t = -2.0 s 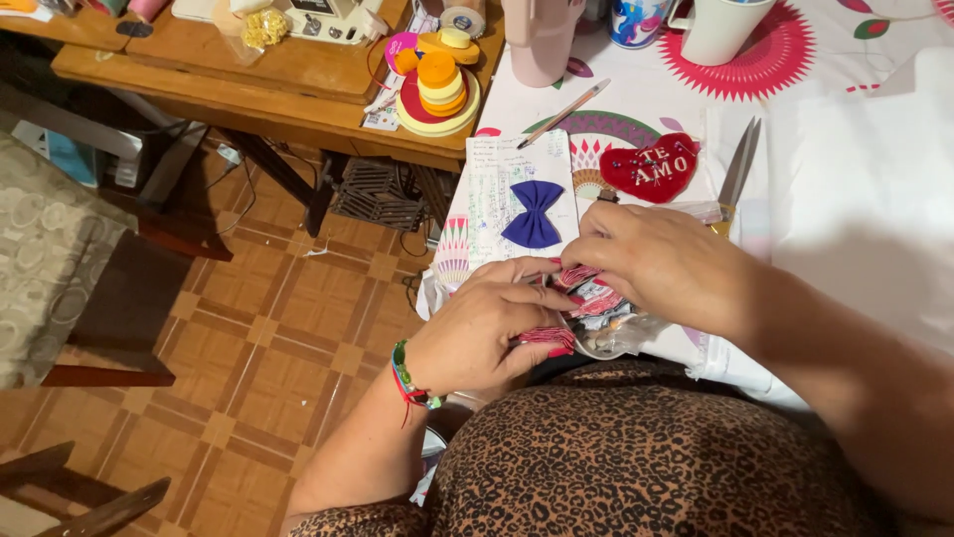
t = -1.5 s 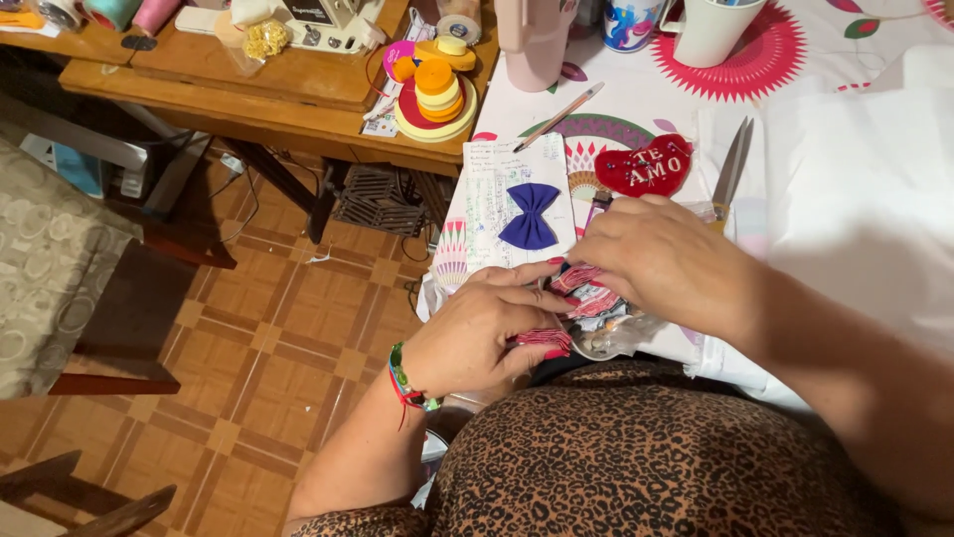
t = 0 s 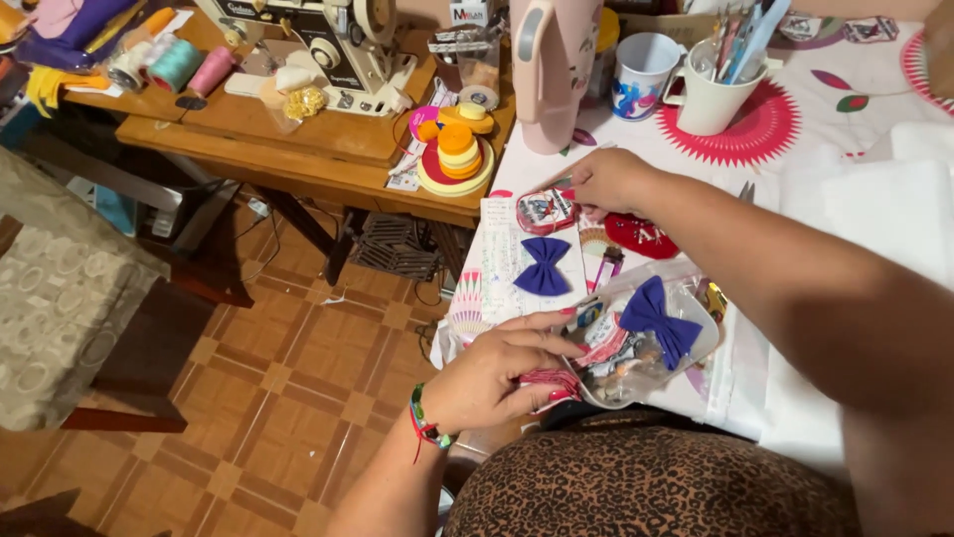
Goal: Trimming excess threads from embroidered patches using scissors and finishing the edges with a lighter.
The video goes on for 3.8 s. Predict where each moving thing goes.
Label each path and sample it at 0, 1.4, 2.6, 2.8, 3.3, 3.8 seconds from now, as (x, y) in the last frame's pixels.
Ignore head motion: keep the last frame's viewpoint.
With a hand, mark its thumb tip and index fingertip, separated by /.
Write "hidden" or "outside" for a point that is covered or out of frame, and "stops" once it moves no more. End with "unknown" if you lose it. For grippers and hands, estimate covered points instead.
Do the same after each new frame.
red heart pincushion: (642, 236) (659, 320) (671, 357) (662, 350) (641, 335) (648, 321)
blue fabric bow: (544, 265) (544, 265) (560, 350) (569, 349) (591, 344) (582, 330)
clear plastic container: (644, 340) (644, 340) (644, 340) (644, 340) (644, 340) (663, 379)
small stack of red-edged embroidered patches: (550, 383) (494, 360) (490, 407) (504, 430) (542, 407) (553, 402)
left hand: (570, 393)/(569, 379) (495, 350)/(518, 343) (494, 395)/(513, 397) (515, 419)/(530, 419) (547, 390)/(568, 392) (555, 385)/(577, 382)
right hand: (571, 195)/(569, 191) (700, 343)/(638, 279) (561, 325)/(549, 333) (556, 378)/(562, 377) (682, 380)/(640, 345) (726, 358)/(711, 338)

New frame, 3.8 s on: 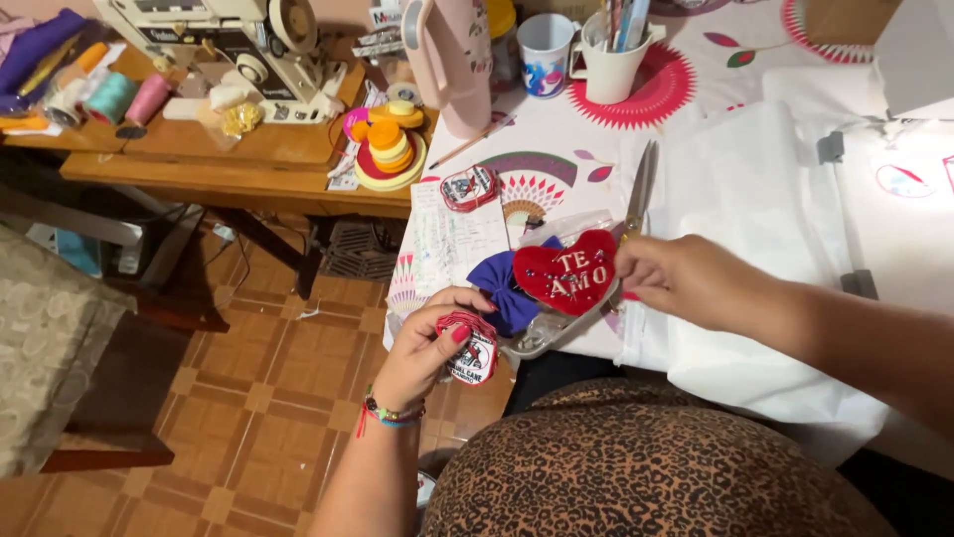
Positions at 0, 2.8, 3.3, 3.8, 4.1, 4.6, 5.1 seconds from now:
small stack of red-edged embroidered patches: (468, 346) (467, 267) (478, 288) (480, 286) (487, 273) (479, 282) (479, 282)
thick stack of red-edged embroidered patches: (468, 188) (468, 188) (479, 185) (476, 182) (597, 297) (646, 391) (634, 394)
left hand: (465, 329)/(491, 328) (467, 241)/(488, 237) (475, 269)/(486, 271) (476, 265)/(482, 263) (493, 263)/(482, 247) (662, 423)/(674, 359) (653, 429)/(662, 381)

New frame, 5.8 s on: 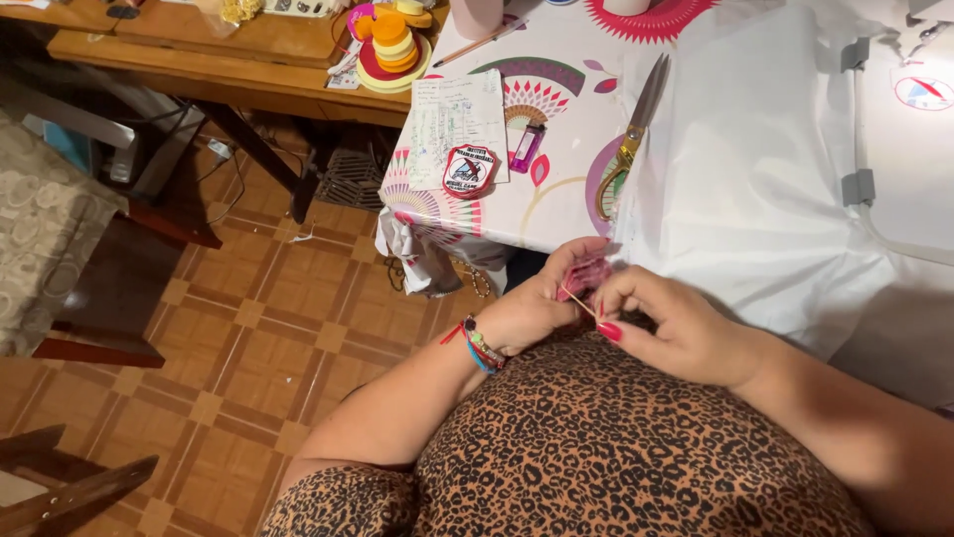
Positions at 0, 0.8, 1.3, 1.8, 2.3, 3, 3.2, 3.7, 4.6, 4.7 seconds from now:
left hand: (596, 314)/(605, 242) (587, 305)/(615, 272) (594, 289)/(606, 275) (579, 272)/(608, 276) (578, 279)/(598, 253) (574, 291)/(596, 245) (575, 289)/(592, 243) (573, 282)/(596, 244) (573, 274)/(592, 256) (576, 277)/(595, 260)
right hand: (603, 324)/(599, 315) (612, 289)/(612, 262) (610, 281)/(619, 263) (618, 271)/(615, 262) (624, 274)/(622, 272) (618, 279)/(619, 262) (612, 280)/(612, 264) (611, 281)/(608, 256) (622, 283)/(618, 256) (615, 288)/(608, 254)

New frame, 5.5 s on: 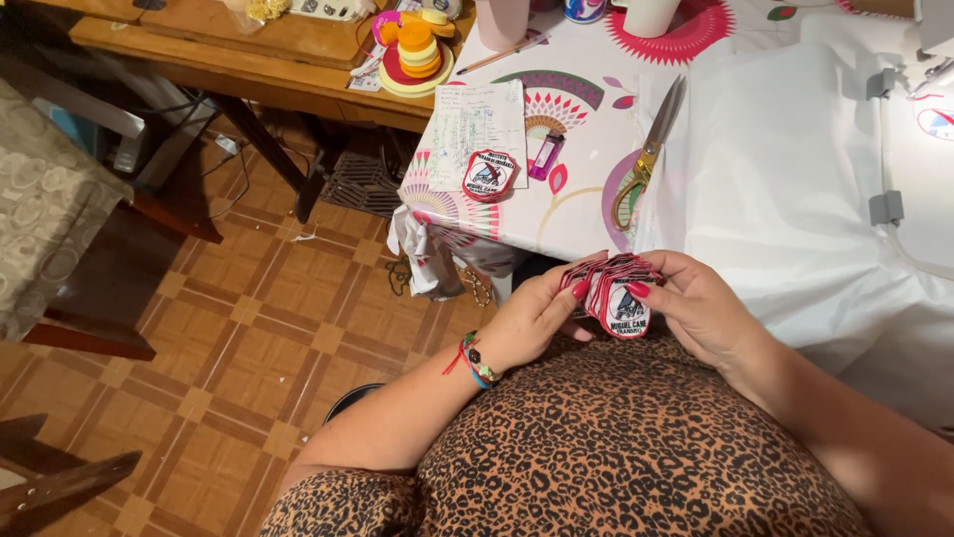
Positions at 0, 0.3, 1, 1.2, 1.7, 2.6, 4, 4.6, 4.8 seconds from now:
small stack of red-edged embroidered patches: (490, 175) (490, 175) (490, 175) (490, 175) (495, 159) (599, 228) hidden hidden hidden
thick stack of red-edged embroidered patches: (613, 292) (610, 291) (591, 281) (599, 279) (612, 263) (617, 247) (621, 279) (626, 287) (617, 298)
left hand: (584, 283)/(607, 262) (582, 284)/(599, 275) (602, 280)/(578, 262) (579, 243)/(548, 220) (511, 175)/(471, 153) (593, 229)/(608, 210) (671, 332)/(666, 254) (668, 335)/(668, 274) (658, 338)/(667, 291)
right hand: (627, 291)/(625, 270) (625, 289)/(624, 273) (600, 260)/(581, 239) (609, 256)/(587, 245) (621, 244)/(598, 230) (622, 233)/(615, 209) (614, 255)/(593, 270) (616, 275)/(595, 282) (628, 285)/(606, 287)

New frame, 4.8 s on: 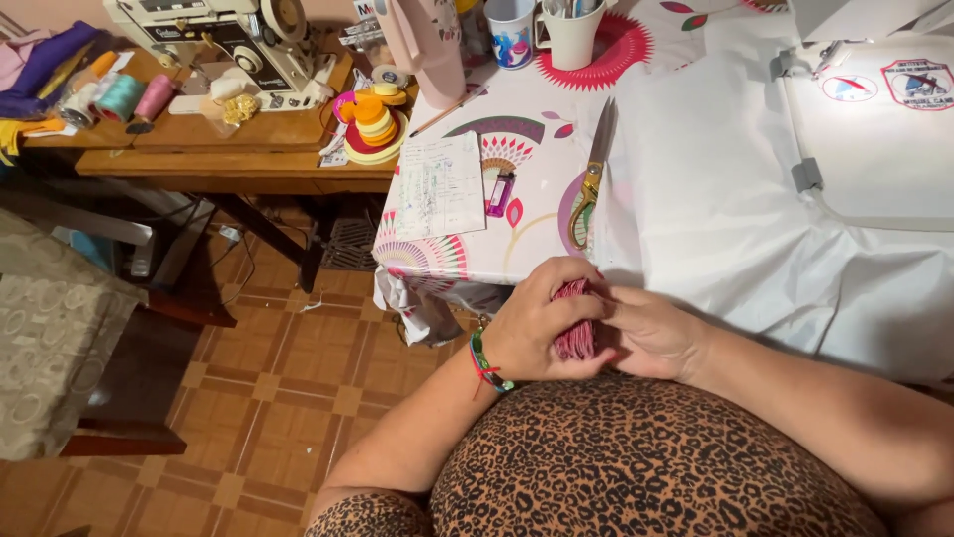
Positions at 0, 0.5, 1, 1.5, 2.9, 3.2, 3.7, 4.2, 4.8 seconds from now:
thick stack of red-edged embroidered patches: (577, 321) (577, 322) (577, 326) (585, 331) (556, 317) (553, 310) (589, 315) (524, 278) (553, 296)
thin rubber band: hidden hidden hidden hidden hidden (659, 315) (607, 346) (611, 291) hidden
left hand: (619, 353)/(615, 307) (599, 384)/(591, 259) (587, 357)/(601, 326) (597, 372)/(609, 339) (563, 335)/(574, 310) (562, 325)/(568, 295) (600, 340)/(582, 313) (538, 283)/(540, 282) (552, 294)/(567, 294)
right hand: (588, 306)/(569, 311) (580, 333)/(583, 285) (577, 344)/(550, 310) (580, 359)/(558, 307) (640, 310)/(613, 285) (635, 325)/(640, 301) (606, 369)/(586, 284) (610, 301)/(605, 284) (586, 299)/(590, 289)

